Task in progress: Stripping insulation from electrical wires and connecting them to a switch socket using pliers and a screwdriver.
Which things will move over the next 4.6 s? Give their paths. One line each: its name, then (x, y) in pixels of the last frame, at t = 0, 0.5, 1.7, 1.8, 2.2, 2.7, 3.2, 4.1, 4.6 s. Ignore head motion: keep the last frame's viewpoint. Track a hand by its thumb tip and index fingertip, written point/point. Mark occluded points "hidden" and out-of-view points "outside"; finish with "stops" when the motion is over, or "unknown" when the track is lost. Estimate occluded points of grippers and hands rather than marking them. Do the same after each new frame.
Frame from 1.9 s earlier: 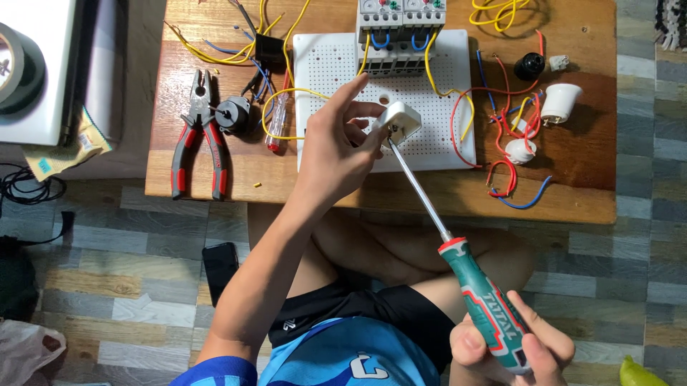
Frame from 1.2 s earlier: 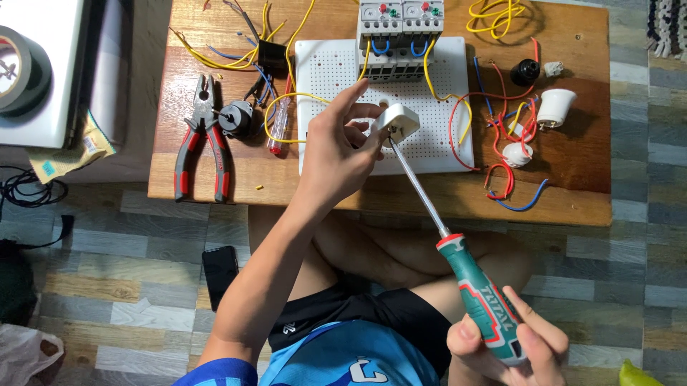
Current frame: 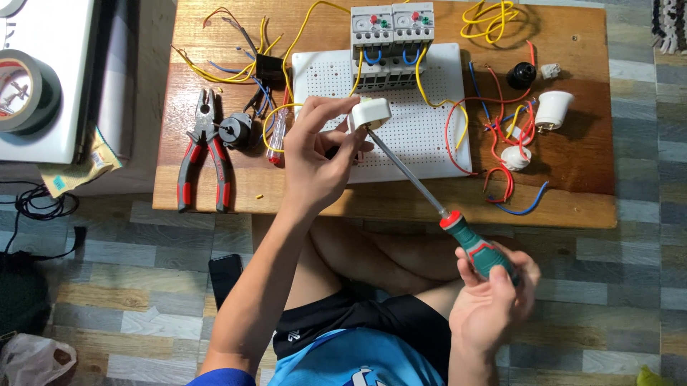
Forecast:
green and red screwdriver: (447, 217) (435, 216) (417, 222) (416, 224) (415, 221) (414, 220) stops
left hand: (359, 134)/(359, 100) (360, 142)/(358, 112) (358, 130)/(344, 102) stops
right hand: (500, 273)/(517, 254) (496, 260)/(488, 259) (464, 274)/(449, 254) (462, 276)/(449, 256) (460, 273)/(446, 254) (458, 271)/(444, 252) (457, 272)/(443, 253) (441, 264)/(436, 246) (442, 263)/(444, 240)

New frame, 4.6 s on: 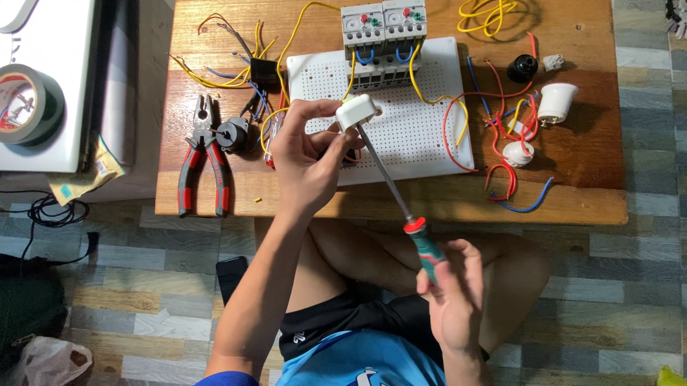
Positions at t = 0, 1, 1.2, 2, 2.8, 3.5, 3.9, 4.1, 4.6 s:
green and red screwdriver: (410, 219) (412, 217) (416, 215) (427, 209) (438, 208) (460, 201) (461, 205) (462, 198) (463, 199)
white square switch socket: (356, 113) (357, 112) (360, 112) (354, 101) (346, 100) stops
left hand: (349, 135)/(336, 108) (348, 134)/(335, 107) (352, 137)/(339, 107) (353, 126)/(338, 99) (346, 123)/(330, 98) stops
right hand: (443, 266)/(445, 242) (438, 274)/(451, 249) (467, 254)/(461, 244) (494, 261)/(481, 245) (473, 273)/(522, 248) (519, 257)/(547, 220) (511, 261)/(554, 226) (501, 250)/(570, 229) (505, 262)/(591, 215)

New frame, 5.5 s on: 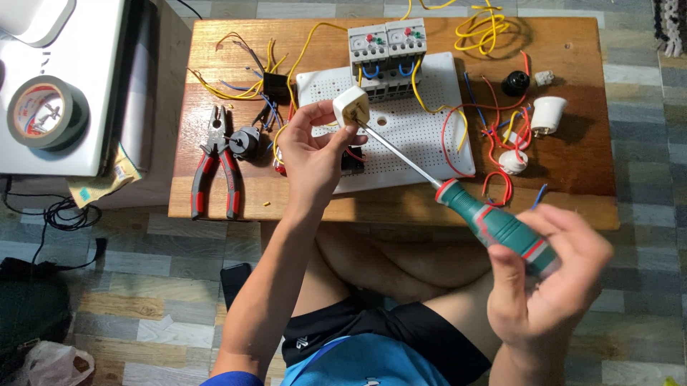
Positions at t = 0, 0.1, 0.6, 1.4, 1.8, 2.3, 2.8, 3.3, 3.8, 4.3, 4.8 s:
green and red screwdriver: (457, 199) (457, 199) (461, 199) (456, 203) (458, 202) (460, 204) (461, 205) (532, 246) (436, 188) (425, 168) (420, 144)
white square switch socket: (352, 107) (350, 109) (352, 109) (352, 109) (352, 109) (355, 112) (358, 115) (359, 120) (377, 139) (381, 139) (364, 138)
left hand: (350, 129)/(336, 107) (350, 130)/(335, 109) (351, 131)/(336, 107) (352, 133)/(336, 109) (351, 133)/(336, 109) (354, 135)/(340, 111) (356, 135)/(343, 111) (358, 138)/(344, 112) (364, 151)/(357, 116) (366, 155)/(366, 114) (342, 161)/(371, 100)
right hand: (497, 242)/(545, 211) (493, 254)/(555, 204) (493, 240)/(565, 204) (489, 246)/(552, 218) (479, 243)/(540, 218) (502, 243)/(549, 224) (495, 236)/(530, 224) (611, 284)/(654, 250) (398, 186)/(419, 153) (384, 157)/(408, 140) (380, 154)/(392, 130)

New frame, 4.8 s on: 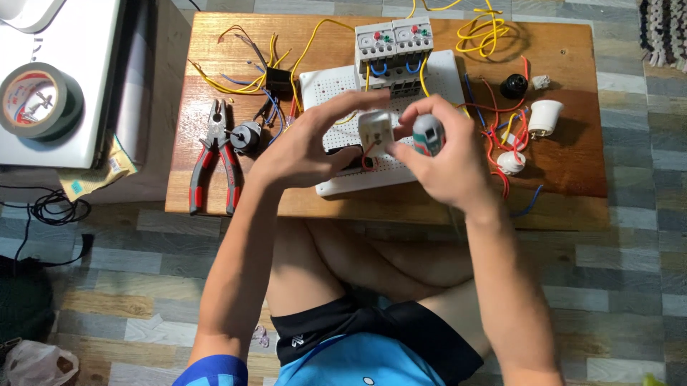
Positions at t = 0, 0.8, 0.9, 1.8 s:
green and red screwdriver: (430, 139) hidden hidden (512, 152)
white square switch socket: (376, 132) (370, 152) (370, 153) (372, 157)
left hand: (353, 153)/(387, 94) (361, 176)/(365, 136) (362, 175)/(367, 137) (367, 177)/(368, 138)

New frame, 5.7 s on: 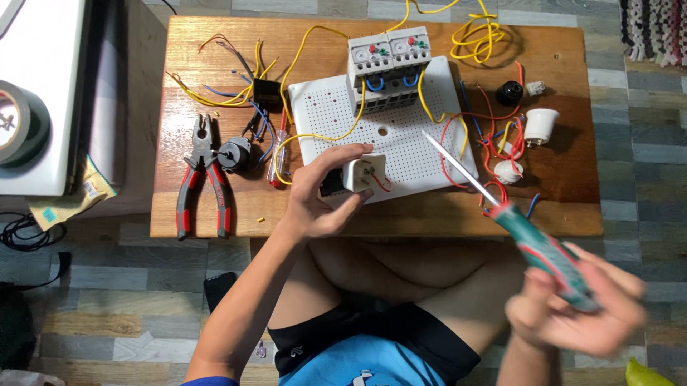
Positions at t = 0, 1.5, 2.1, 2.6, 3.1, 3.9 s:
green and red screwdriver: (509, 219) (430, 140) stops
white square switch socket: (365, 174) (366, 169) (371, 171) (375, 163) (377, 167) (382, 170)
left hand: (368, 191)/(361, 151) (374, 184)/(365, 146) (380, 187)/(369, 147) (385, 180)/(372, 140) (385, 183)/(374, 145) (375, 192)/(379, 144)
right hand: (531, 271)/(591, 263) (424, 196)/(446, 179) (565, 172)/(566, 162) (541, 173)/(540, 171) (537, 175)/(535, 177) (542, 129)/(548, 123)

